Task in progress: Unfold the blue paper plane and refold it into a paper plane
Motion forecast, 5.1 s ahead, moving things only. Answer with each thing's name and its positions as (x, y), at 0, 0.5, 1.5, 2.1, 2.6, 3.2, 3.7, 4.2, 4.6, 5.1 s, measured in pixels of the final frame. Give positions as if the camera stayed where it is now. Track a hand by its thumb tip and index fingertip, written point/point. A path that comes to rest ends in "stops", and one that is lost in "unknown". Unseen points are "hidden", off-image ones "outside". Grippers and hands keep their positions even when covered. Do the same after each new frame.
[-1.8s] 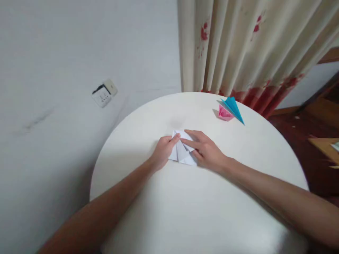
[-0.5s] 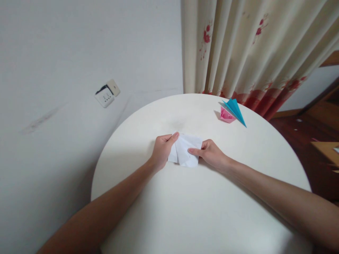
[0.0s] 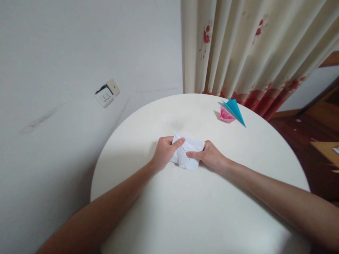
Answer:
white folded paper: (187, 151) (188, 152) (189, 144) (190, 152) (189, 154) (191, 155) (190, 153) (193, 148) (189, 150) (189, 154)
left hand: (186, 140)/(184, 146) (188, 143)/(184, 149) (187, 142)/(185, 131) (189, 150)/(186, 132) (189, 151)/(189, 135) (189, 152)/(190, 145) (187, 148)/(188, 142) (190, 158)/(191, 133) (181, 137)/(183, 140) (184, 143)/(190, 137)
right hand: (185, 156)/(187, 155) (186, 157)/(187, 154) (192, 140)/(192, 138) (193, 140)/(192, 136) (197, 144)/(192, 138) (198, 144)/(193, 138) (197, 138)/(193, 142) (198, 139)/(202, 144) (197, 143)/(199, 145) (194, 146)/(197, 148)

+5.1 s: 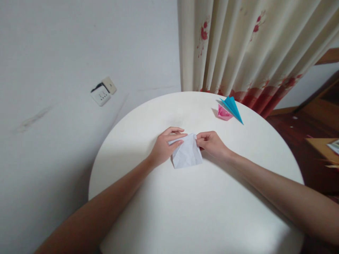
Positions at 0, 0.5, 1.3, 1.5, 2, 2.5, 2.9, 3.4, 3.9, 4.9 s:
white folded paper: (187, 152) (187, 153) (187, 153) (186, 150) (187, 136) (183, 136) (182, 137) (181, 134) (180, 139) (186, 130)
left hand: (183, 141)/(188, 135) (183, 142)/(187, 139) (179, 141)/(183, 143) (177, 139)/(181, 141) (186, 142)/(171, 120) (174, 133)/(177, 125) (170, 137)/(174, 126) (169, 130)/(169, 125) (173, 138)/(170, 140) (169, 128)/(172, 122)
right hand: (192, 144)/(195, 145) (191, 144)/(195, 146) (192, 138)/(196, 146) (194, 137)/(197, 144) (195, 136)/(197, 141) (193, 140)/(197, 144) (194, 138)/(201, 140) (197, 138)/(201, 141) (194, 143)/(198, 147) (202, 127)/(209, 131)

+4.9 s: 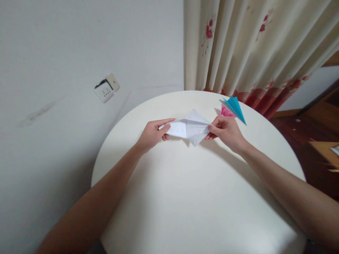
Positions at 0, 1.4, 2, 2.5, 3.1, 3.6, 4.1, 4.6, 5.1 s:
white folded paper: (189, 128) (193, 123) (193, 130) (193, 147) (189, 135) (190, 145) (189, 145) (201, 130) (209, 123)
left hand: (172, 126)/(174, 120) (173, 126)/(172, 121) (166, 119)/(174, 116) (188, 154)/(194, 145) (189, 141)/(189, 136) (194, 152)/(194, 144) (193, 152)/(194, 144) (193, 145)/(192, 154) (174, 124)/(179, 129)
right hand: (205, 125)/(212, 130) (210, 121)/(217, 125) (207, 127)/(214, 129) (203, 133)/(209, 137) (192, 140)/(196, 144) (196, 135)/(196, 139) (200, 127)/(195, 139) (209, 122)/(208, 123) (218, 115)/(217, 117)

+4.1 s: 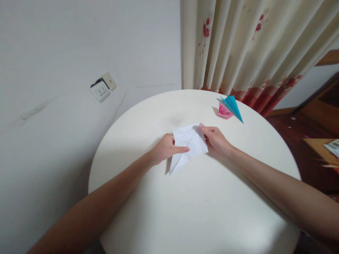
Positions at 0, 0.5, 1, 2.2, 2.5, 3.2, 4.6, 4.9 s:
white folded paper: (188, 144) (199, 128) (207, 122) (188, 141) (190, 139) (204, 120) (178, 139) (184, 145)
left hand: (191, 151)/(192, 142) (191, 144)/(190, 152) (172, 123)/(177, 128) (191, 146)/(190, 143) (191, 146)/(189, 148) (180, 135)/(179, 136) (180, 136)/(182, 136) (184, 140)/(186, 141)
right hand: (199, 126)/(194, 137) (207, 120)/(206, 122) (216, 114)/(215, 115) (204, 122)/(196, 133) (197, 130)/(196, 134) (214, 115)/(214, 116) (199, 145)/(185, 147) (191, 136)/(188, 135)

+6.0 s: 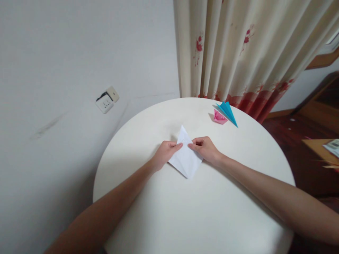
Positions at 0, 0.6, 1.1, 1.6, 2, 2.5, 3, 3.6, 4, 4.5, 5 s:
white folded paper: (185, 155) (186, 154) (185, 157) (184, 157) (185, 157) (188, 151) (189, 165) (187, 151) (186, 153) stops
left hand: (185, 145)/(184, 151) (185, 146)/(184, 141) (185, 145)/(183, 146) (184, 146)/(183, 144) (183, 145)/(183, 145) (176, 138)/(176, 135) (185, 165)/(187, 166) (185, 149)/(186, 146) (185, 155)/(187, 153) (184, 146)/(186, 150) (178, 145)/(184, 143)
right hand: (187, 146)/(190, 150) (188, 147)/(191, 150) (187, 150)/(189, 152) (187, 153)/(187, 151) (187, 150)/(188, 148) (191, 146)/(194, 144) (188, 156)/(188, 154) (192, 142)/(194, 140) (191, 143)/(192, 142) (192, 142)/(191, 142) (195, 140)/(192, 140)

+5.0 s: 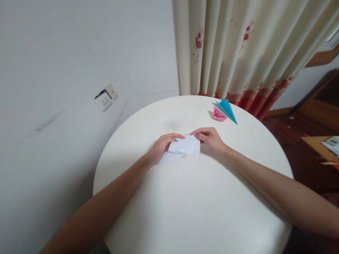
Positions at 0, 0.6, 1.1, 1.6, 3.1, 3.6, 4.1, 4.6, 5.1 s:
white folded paper: (184, 148) (184, 153) (184, 153) (180, 144) (183, 155) (183, 157) (185, 154) (186, 156) (186, 161)
left hand: (177, 140)/(183, 139) (186, 147)/(187, 147) (187, 147)/(186, 150) (182, 138)/(182, 140) (189, 148)/(187, 153) (189, 151)/(187, 155) (188, 145)/(183, 156) (188, 145)/(187, 153) (188, 144)/(188, 153)
right hand: (195, 136)/(191, 135) (190, 139)/(189, 131) (192, 134)/(192, 138) (188, 138)/(189, 142) (188, 137)/(189, 144) (189, 136)/(192, 144) (190, 137)/(189, 140) (192, 138)/(190, 141) (188, 140)/(188, 142)

